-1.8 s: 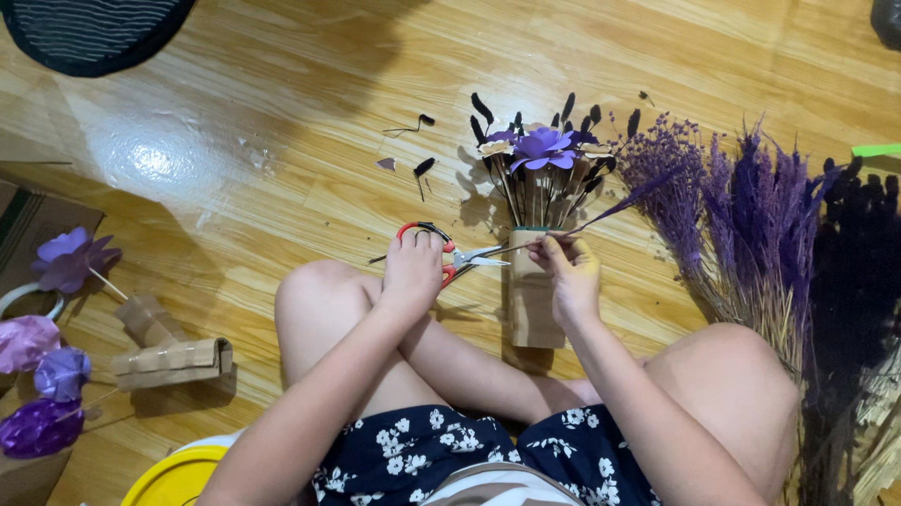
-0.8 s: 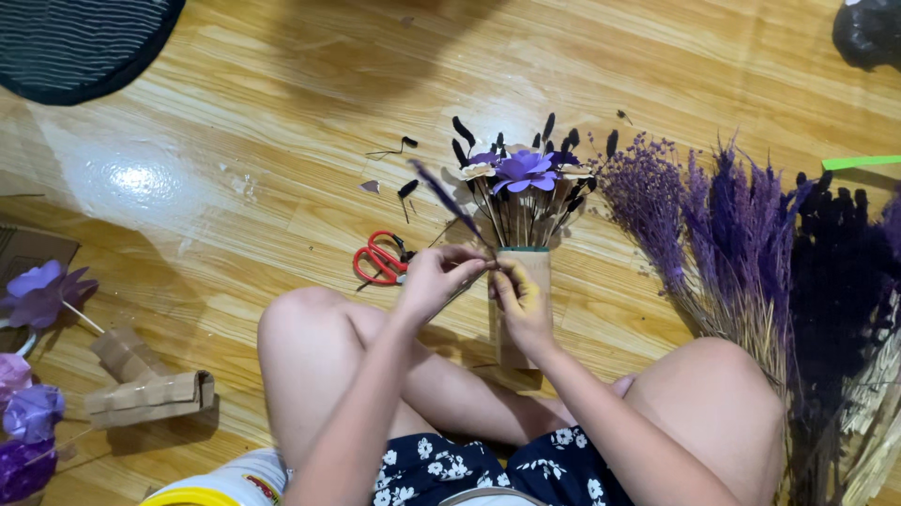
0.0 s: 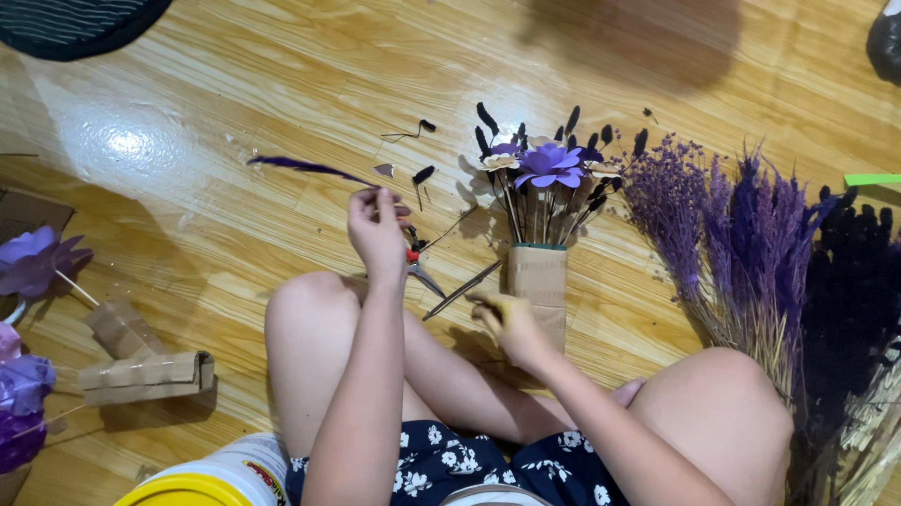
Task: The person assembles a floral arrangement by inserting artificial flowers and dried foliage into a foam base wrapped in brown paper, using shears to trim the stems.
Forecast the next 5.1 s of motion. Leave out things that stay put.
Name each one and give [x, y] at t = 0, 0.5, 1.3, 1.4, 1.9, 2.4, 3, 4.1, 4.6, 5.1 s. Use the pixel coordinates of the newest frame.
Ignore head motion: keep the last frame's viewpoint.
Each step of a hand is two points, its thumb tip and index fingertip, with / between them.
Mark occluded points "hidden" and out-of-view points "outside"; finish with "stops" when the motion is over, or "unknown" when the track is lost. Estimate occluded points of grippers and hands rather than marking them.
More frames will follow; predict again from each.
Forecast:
red-handled scissors: [414, 260] [414, 260] [414, 260] [414, 260] [414, 260] [414, 260] [414, 260] [423, 257] [412, 238] [474, 301]
flower arrangement in brown paper-wrapped base: [538, 250] [537, 249] [517, 256] [516, 259] [515, 257] [523, 255] stops
purple dried grass sprig: [315, 167] [388, 168] [358, 138] [352, 142] [399, 116] [417, 121] [426, 130] [447, 176] stops
purple dried grass sprig: hidden hidden hidden hidden hidden hidden hidden [771, 261] [777, 238] [538, 222]
left hand: [386, 199]/[384, 198] [450, 221]/[444, 206] [432, 205]/[431, 192] [431, 201]/[430, 188] [470, 230]/[458, 207] [482, 235]/[480, 231] [493, 238]/[492, 232] [384, 260]/[396, 238] [382, 259]/[380, 234] [481, 303]/[483, 295]
right hand: [475, 316]/[467, 309] [533, 281]/[571, 259] [504, 309]/[540, 258] [503, 308]/[541, 258] [503, 307]/[539, 259] [514, 300]/[547, 254] [514, 303]/[546, 262] [728, 279]/[747, 269] [781, 256]/[792, 249] [589, 256]/[590, 251]

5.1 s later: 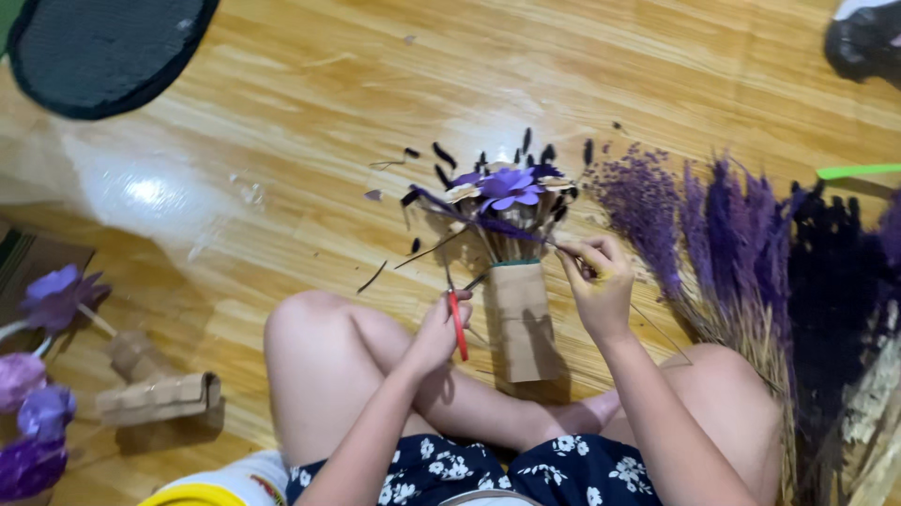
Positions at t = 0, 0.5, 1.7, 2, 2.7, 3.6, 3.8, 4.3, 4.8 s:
red-handled scissors: [455, 306] [449, 294] [428, 286] [439, 277] [428, 274] [392, 272] stops
purple dried grass sprig: [431, 198] [431, 198] [431, 198] [431, 198] [431, 198] [431, 198] [433, 193] [440, 195] [451, 191]
purple dried grass sprig: [512, 231] [468, 252] [490, 226] [691, 100] [572, 210] [656, 200] [662, 193] [662, 184] [641, 186]
left hand: [469, 313]/[472, 306] [470, 295]/[480, 297] [455, 284]/[457, 291] [452, 297]/[435, 273] [417, 280]/[417, 279] [469, 301]/[444, 293] [518, 288]/[484, 290] [528, 293]/[493, 277] [542, 303]/[501, 278]
right hand: [562, 260]/[562, 255] [522, 277]/[518, 272] [545, 263]/[526, 248] [623, 195]/[628, 182] [516, 253]/[518, 246] [605, 254]/[604, 242] [607, 249]/[614, 229] [608, 243]/[614, 230] [618, 240]/[617, 229]

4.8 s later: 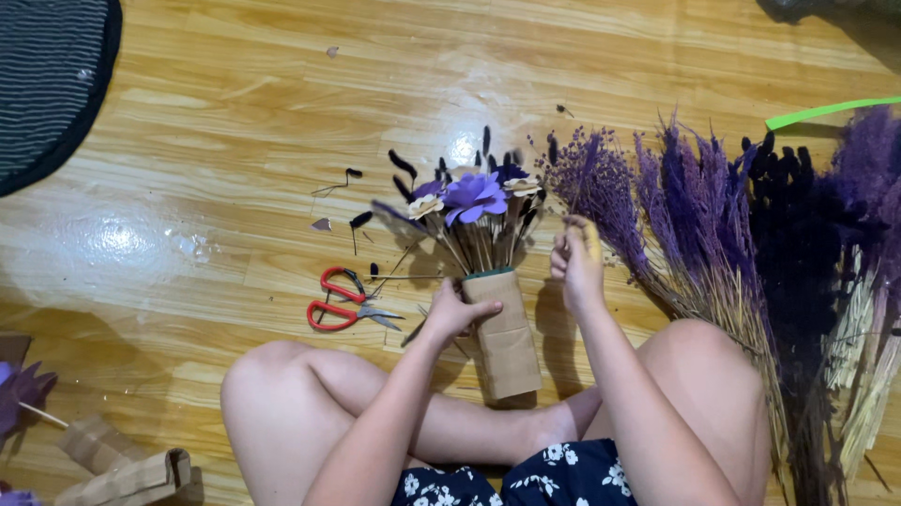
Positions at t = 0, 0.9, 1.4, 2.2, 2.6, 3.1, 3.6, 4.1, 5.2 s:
flower arrangement in brown paper-wrapped base: [489, 275] [508, 266] [524, 277] [523, 280] [523, 280] [522, 277] [497, 270] [496, 279] [487, 275]
purple dried grass sprig: [394, 214] [383, 162] [418, 155] [419, 154] [419, 154] [421, 161] [390, 186] [414, 212] [401, 205]
purple dried grass sprig: [586, 177] [686, 142] [665, 150] [650, 159] [636, 166] [622, 183] hidden hidden hidden
left hand: [507, 314]/[465, 291] [517, 322]/[478, 260] [520, 334]/[497, 268] [522, 337]/[500, 271] [521, 336]/[500, 270] [515, 332]/[481, 271] [506, 315]/[466, 276] [505, 317]/[468, 290] [352, 284]/[352, 287]
right hand: [572, 236]/[569, 225] [611, 221]/[628, 210] [590, 232]/[606, 228] [573, 242]/[591, 232] [569, 249]/[587, 236] [558, 263]/[563, 261] [665, 255]/[670, 237] [707, 264]/[708, 260] [712, 247]/[723, 237]

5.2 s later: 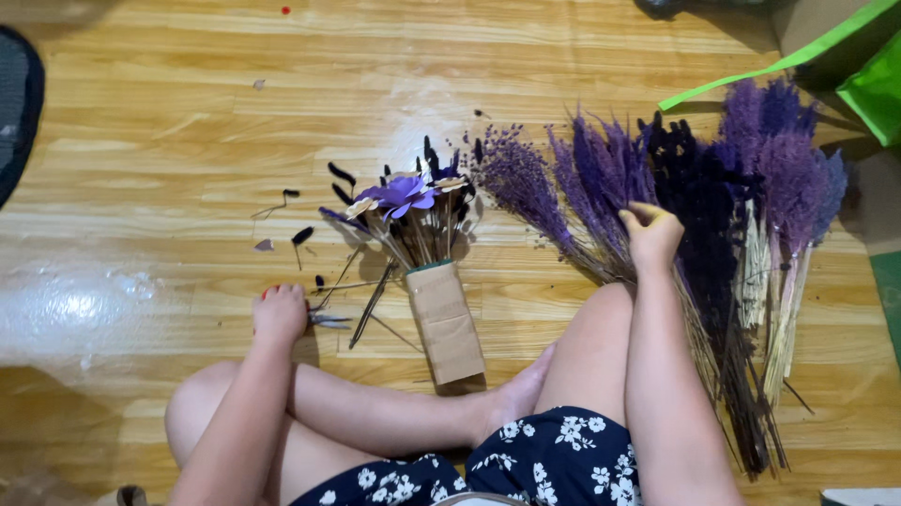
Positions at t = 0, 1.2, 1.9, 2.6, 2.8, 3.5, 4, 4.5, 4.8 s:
red-handled scissors: [304, 315] [307, 294] [243, 260] [299, 264] [292, 263] [273, 264] [274, 269] [299, 269] [302, 265]
purple dried grass sprig: [621, 183] [531, 162] [336, 219] [320, 232] [315, 238] [302, 241] [299, 255] [377, 75] [497, 84]
left hand: [300, 298]/[302, 301] [297, 320]/[295, 316] [270, 258]/[269, 261] [332, 272]/[338, 262] [322, 270]/[331, 270] [309, 266]/[317, 271] [309, 275]/[320, 274] [324, 281]/[319, 274] [332, 284]/[316, 263]
right hand: [622, 214]/[629, 205] [546, 202]/[548, 198] [381, 259]/[376, 246] [365, 271]/[363, 260] [364, 274]/[360, 263] [374, 276]/[364, 268] [380, 285]/[365, 277] [399, 175]/[398, 156] [425, 173]/[435, 150]

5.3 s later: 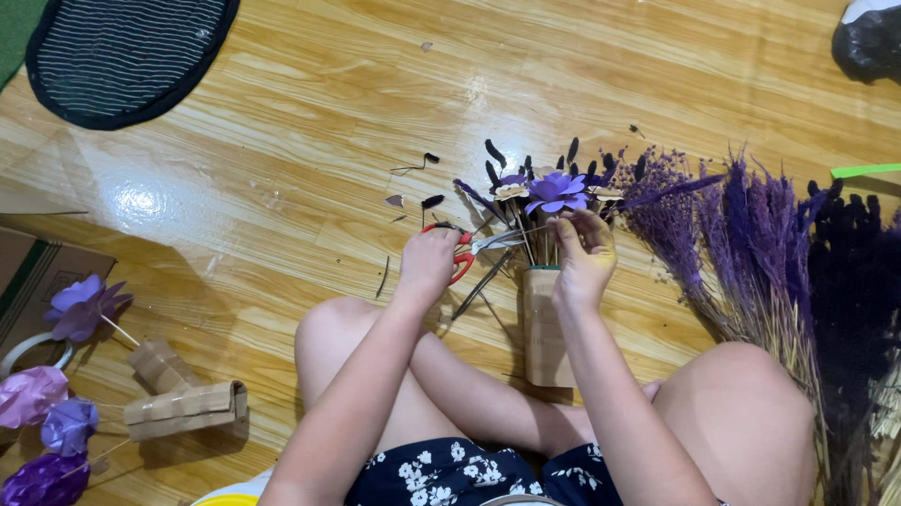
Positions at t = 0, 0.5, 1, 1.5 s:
red-handled scissors: [466, 249] [421, 291] stops
purple dried grass sprig: [662, 194] [664, 216] [652, 221] [659, 211]
left hand: [456, 275]/[457, 249] [426, 286]/[411, 289] [539, 298]/[537, 297] [477, 291]/[467, 266]
right hand: [560, 228]/[580, 218] [580, 267]/[592, 255] [569, 272]/[583, 259] [598, 260]/[612, 241]

